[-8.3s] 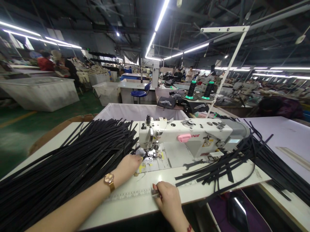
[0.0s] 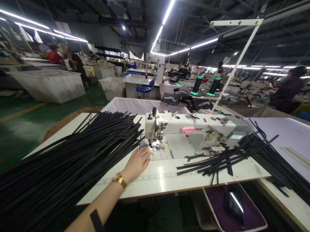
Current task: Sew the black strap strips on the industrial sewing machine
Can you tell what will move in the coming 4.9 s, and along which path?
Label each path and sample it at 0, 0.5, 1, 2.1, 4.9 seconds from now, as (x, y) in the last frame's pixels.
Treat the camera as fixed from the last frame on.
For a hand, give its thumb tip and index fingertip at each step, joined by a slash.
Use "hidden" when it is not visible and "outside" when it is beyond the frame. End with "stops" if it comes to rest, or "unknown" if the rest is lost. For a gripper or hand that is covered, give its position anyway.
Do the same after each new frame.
small metal thread snips: hidden hidden (161, 208) (158, 165) (154, 178)
black strap strip: hidden hidden (148, 178) (150, 161) (153, 158)
left hand: (148, 159)/(152, 153) (148, 158)/(152, 152) (144, 155)/(149, 148) (147, 156)/(151, 151) (131, 133)/(130, 137)

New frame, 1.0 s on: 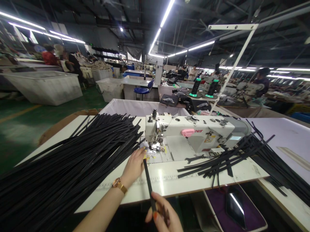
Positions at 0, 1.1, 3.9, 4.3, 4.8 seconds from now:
small metal thread snips: (164, 214) (159, 169) (156, 182) (141, 148) (144, 151)
black strap strip: hidden hidden (136, 140) (134, 140) (125, 137)
black strap strip: (149, 182) (151, 163) (154, 160) (152, 168) (149, 178)
left hand: (144, 159)/(149, 151) (147, 159)/(152, 153) (131, 136)/(129, 140) (129, 137)/(128, 142) (127, 137)/(126, 139)
right hand: (155, 212)/(151, 194) (153, 170)/(151, 165) (153, 169)/(150, 176) (143, 144)/(141, 148) (145, 146)/(144, 152)

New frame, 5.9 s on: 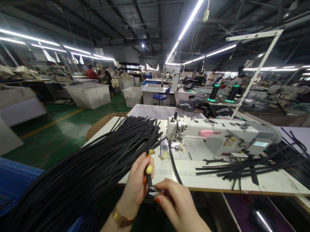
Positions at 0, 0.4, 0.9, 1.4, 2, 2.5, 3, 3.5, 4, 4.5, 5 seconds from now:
small metal thread snips: (156, 191) (154, 194) (153, 193) (155, 192) (162, 190) (173, 182) (170, 181) (168, 180) (169, 181) (167, 181) hidden
black strap strip: (149, 179) (147, 180) (148, 181) (149, 181) (154, 180) (159, 164) stops
left hand: (152, 156)/(148, 164) (152, 155)/(147, 163) (153, 156)/(149, 165) (154, 157)/(149, 165) (156, 160)/(153, 164) (163, 188)/(160, 175) (165, 182)/(167, 178) (168, 183)/(171, 182) (168, 184)/(171, 183) (170, 186)/(171, 180) (166, 182)/(169, 183)
right hand: (157, 196)/(155, 192) (156, 200)/(155, 191) (155, 199)/(154, 193) (157, 198)/(157, 191) (158, 194)/(158, 184) (168, 182)/(168, 184) (174, 187)/(171, 178) (172, 185)/(168, 177) (172, 188)/(169, 178) (173, 188)/(169, 178) (170, 190)/(167, 180)

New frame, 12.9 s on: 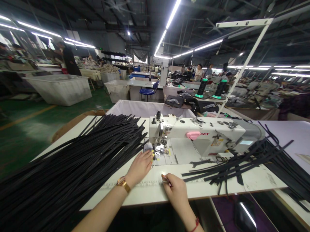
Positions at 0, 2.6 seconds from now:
black strap strip: (152, 159) (152, 148)
left hand: (151, 161)/(156, 156) (147, 145)/(146, 144)

